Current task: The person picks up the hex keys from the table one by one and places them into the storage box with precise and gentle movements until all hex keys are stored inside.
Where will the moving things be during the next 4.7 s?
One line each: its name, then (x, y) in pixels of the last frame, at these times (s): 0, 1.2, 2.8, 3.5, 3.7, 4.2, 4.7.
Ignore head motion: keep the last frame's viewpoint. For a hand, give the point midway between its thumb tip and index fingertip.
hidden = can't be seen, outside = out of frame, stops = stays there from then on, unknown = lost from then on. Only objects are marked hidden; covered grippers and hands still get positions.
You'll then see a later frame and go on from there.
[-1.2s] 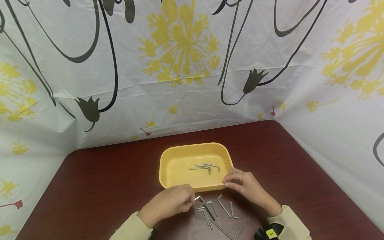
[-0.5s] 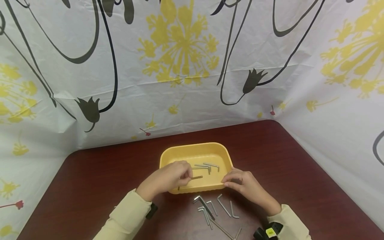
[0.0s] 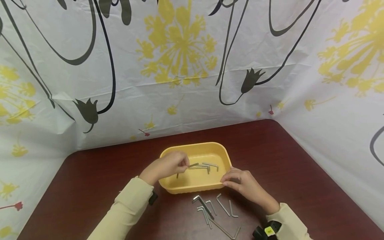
long dark steel hex key: (188, 167) (195, 156) (195, 170) stops
left hand: (190, 167) (196, 158) (194, 164) (195, 164) (197, 164) (199, 162) (200, 167)

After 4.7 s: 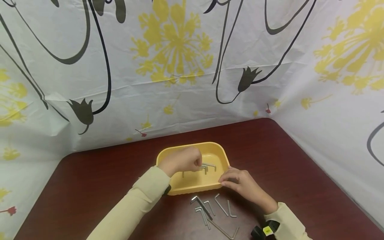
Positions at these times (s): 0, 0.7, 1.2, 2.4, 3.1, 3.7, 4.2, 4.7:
short silver hex key: (203, 217) (203, 217) (203, 217) (203, 217) (203, 217) (203, 221) (204, 217) (195, 190)
left hand: (197, 166) (198, 183) (201, 197) (201, 213) (197, 212) (196, 215) (198, 210) (192, 189)

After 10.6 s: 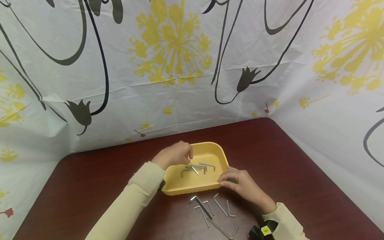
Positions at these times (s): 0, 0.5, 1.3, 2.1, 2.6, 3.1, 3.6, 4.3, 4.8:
left hand: (193, 160) (194, 168) (199, 183) (202, 197) (202, 206) (202, 209) (200, 207) (200, 209) (205, 210)

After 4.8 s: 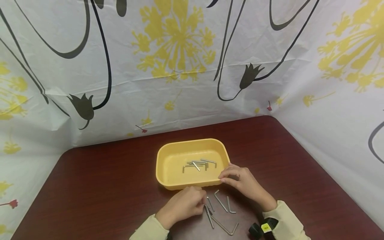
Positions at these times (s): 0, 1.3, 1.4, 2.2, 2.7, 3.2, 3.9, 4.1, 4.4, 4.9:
slender silver hex key: (209, 216) (201, 192) (199, 189) (193, 173) (192, 167) (192, 159) (197, 158) (197, 158) (199, 158) (197, 162)
left hand: (205, 206) (196, 183) (194, 181) (189, 167) (188, 160) (189, 154) (194, 152) (194, 153) (196, 153) (196, 157)

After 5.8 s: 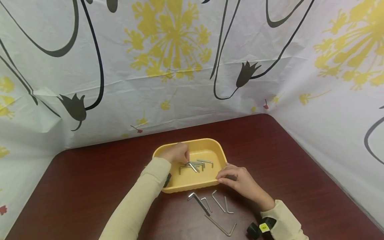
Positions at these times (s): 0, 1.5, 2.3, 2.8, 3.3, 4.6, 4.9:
left hand: (188, 161) (191, 155) (199, 169) (199, 180) (200, 189) (208, 217) (207, 217)

